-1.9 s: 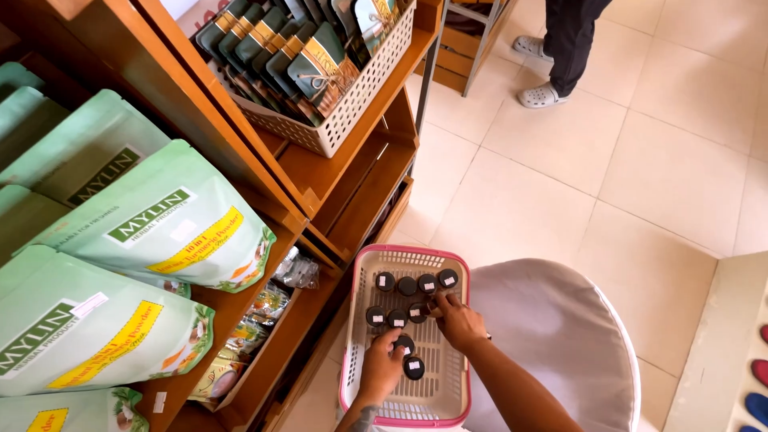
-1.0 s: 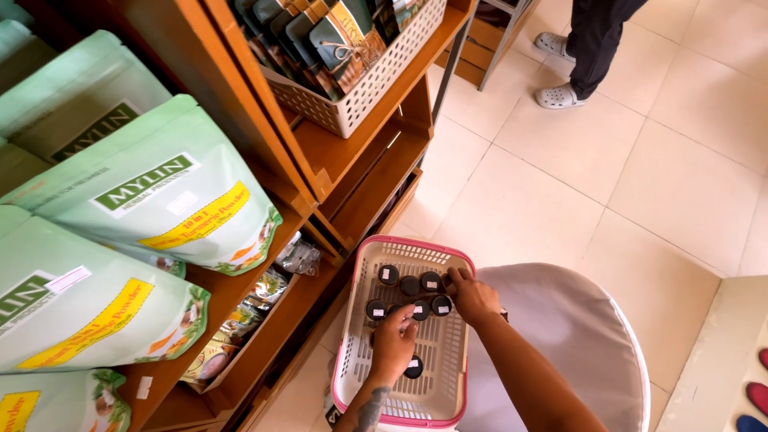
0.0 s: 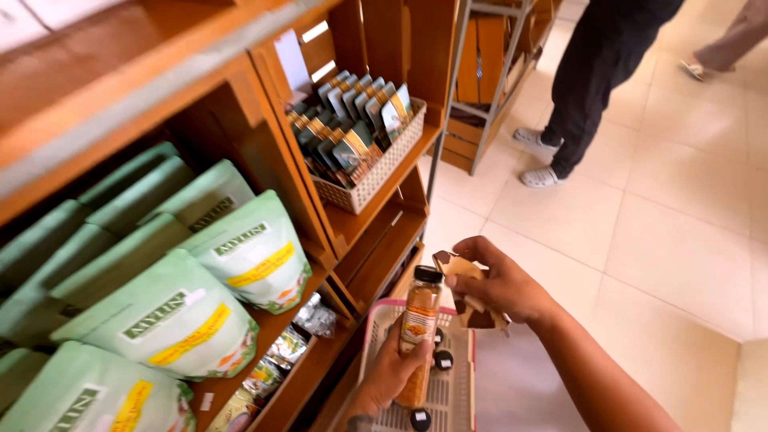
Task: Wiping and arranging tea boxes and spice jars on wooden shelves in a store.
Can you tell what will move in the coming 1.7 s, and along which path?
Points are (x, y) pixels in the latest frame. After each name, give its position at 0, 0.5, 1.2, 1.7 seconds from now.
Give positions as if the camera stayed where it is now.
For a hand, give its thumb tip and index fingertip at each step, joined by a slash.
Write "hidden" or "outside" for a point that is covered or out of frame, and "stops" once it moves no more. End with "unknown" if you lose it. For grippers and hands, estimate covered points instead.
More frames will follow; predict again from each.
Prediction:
brown-spotted beige cloth: (470, 292) (368, 368) (441, 301) (448, 307)
black-lidded fried garlic jar: (418, 336) (362, 306) (428, 358) (430, 323)
left hand: (426, 341)/(421, 313) (338, 326)/(374, 318) (407, 330)/(423, 307) (415, 349)/(417, 309)
right hand: (451, 276)/(449, 259) (377, 374)/(375, 344) (436, 287)/(452, 237) (478, 289)/(455, 242)

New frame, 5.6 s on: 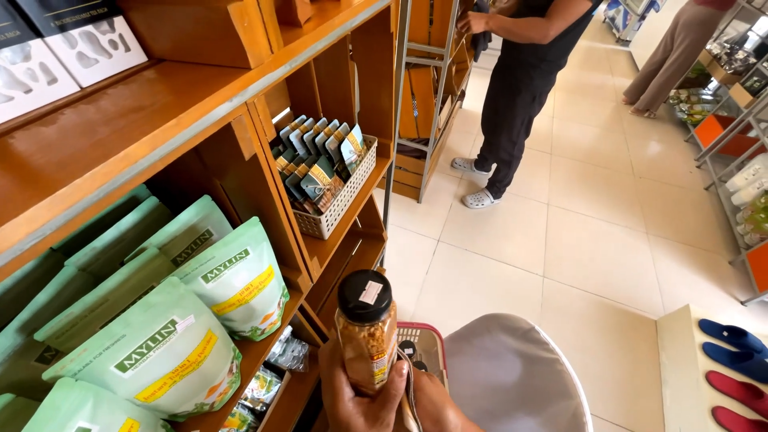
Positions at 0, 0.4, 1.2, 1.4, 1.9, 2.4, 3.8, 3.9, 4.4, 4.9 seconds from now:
brown-spotted beige cloth: (408, 402) (408, 400) (408, 396) (407, 396) (408, 399) (400, 353) (400, 396) (390, 370) (393, 259) (412, 256)
black-lidded fried garlic jar: (367, 336) (351, 336) (359, 340) (355, 338) (364, 345) (332, 334) (347, 337) (330, 334) (400, 359) (396, 344)
left hand: (400, 365)/(351, 325) (389, 365)/(343, 330) (393, 360)/(354, 329) (392, 360)/(347, 327) (399, 366)/(344, 328) (375, 362)/(323, 327) (375, 380)/(332, 331) (363, 374)/(320, 328) (377, 382)/(378, 344) (391, 379)/(384, 336)

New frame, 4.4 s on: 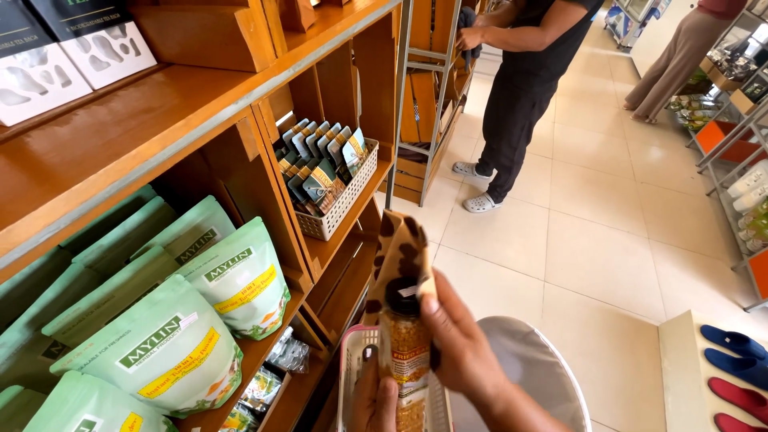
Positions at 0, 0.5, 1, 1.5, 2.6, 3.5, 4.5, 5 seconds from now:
brown-spotted beige cloth: (400, 254) (418, 252) (421, 260) (351, 369) (389, 369) outside outside outside
black-lidded fried garlic jar: (407, 354) (404, 339) (406, 340) (342, 310) (314, 320) hidden outside outside
left hand: (385, 375)/(385, 340) (398, 372)/(391, 333) (399, 377)/(396, 334) (353, 346)/(352, 320) (314, 337)/(306, 297) unknown
right hand: (428, 297)/(405, 266) (443, 294)/(412, 274) (442, 308)/(413, 288) (385, 384)/(372, 341) (379, 314)/(366, 300) outside outside outside

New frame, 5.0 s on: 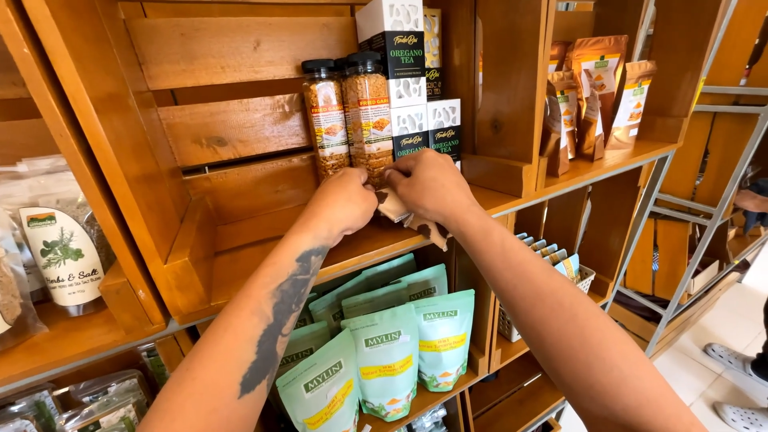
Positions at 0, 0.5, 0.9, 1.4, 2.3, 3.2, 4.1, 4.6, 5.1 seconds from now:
brown-spotted beige cloth: (408, 214) (476, 280) outside outside outside outside outside outside outside
black-lidded fried garlic jar: (370, 120) (419, 215) stops
left hand: (366, 195)/(374, 195) (445, 247)/(442, 216) outside/(543, 392) outside outside outside outside outside outside/(545, 407)
right hand: (387, 174)/(392, 172) (457, 239)/(448, 225) (557, 429)/(550, 409) outside outside outside outside outside outside/(573, 424)

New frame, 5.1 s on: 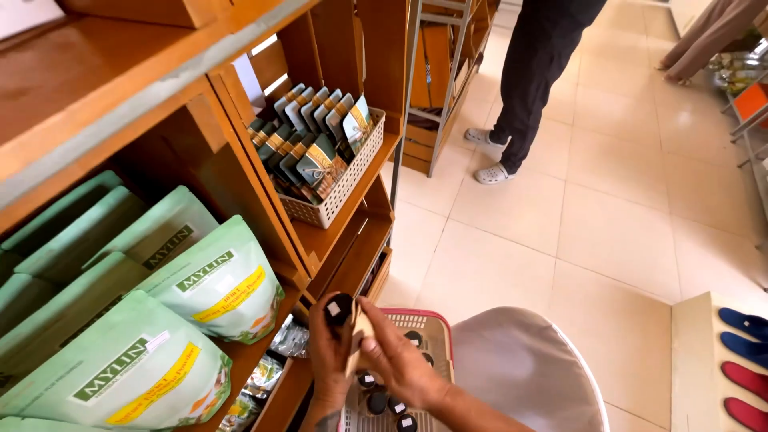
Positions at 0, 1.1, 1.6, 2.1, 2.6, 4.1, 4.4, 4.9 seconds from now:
brown-spotted beige cloth: (358, 338) (394, 366) (320, 361) (371, 388) (310, 422) outside hidden outside
black-lidded fried garlic jar: (341, 326) (316, 362) (362, 408) (282, 376) (300, 388) (66, 403) hidden hidden
left hand: (356, 320)/(337, 298) (320, 365)/(313, 335) (323, 390)/(335, 341) (200, 389)/(257, 344) (257, 400)/(284, 353) outside unknown
right hand: (370, 337)/(363, 305) (405, 343)/(388, 338) (334, 383)/(344, 303) (398, 384)/(393, 354) outside/(316, 417) outside unknown

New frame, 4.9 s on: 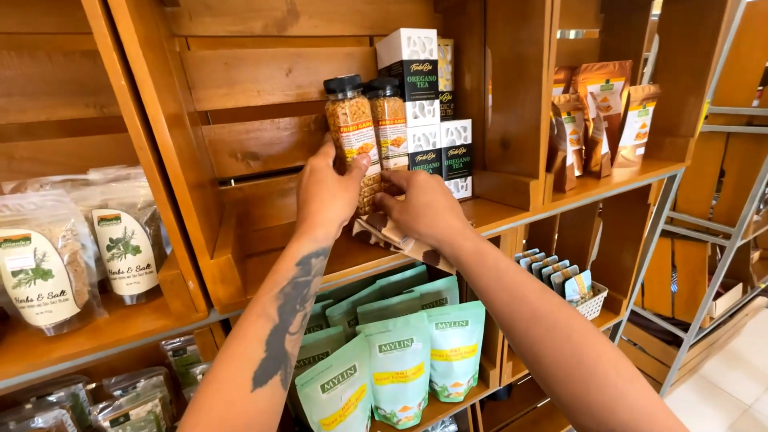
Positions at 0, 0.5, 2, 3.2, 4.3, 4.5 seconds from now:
brown-spotted beige cloth: (398, 238) (402, 248) outside outside outside outside
black-lidded fried garlic jar: (354, 144) (354, 149) (375, 221) hidden hidden hidden
left hand: (367, 160)/(353, 141) (354, 198)/(346, 191) (520, 427)/(514, 405) outside outside outside
right hand: (378, 198)/(383, 181) (382, 205)/(374, 184) (529, 415)/(522, 401) outside outside outside

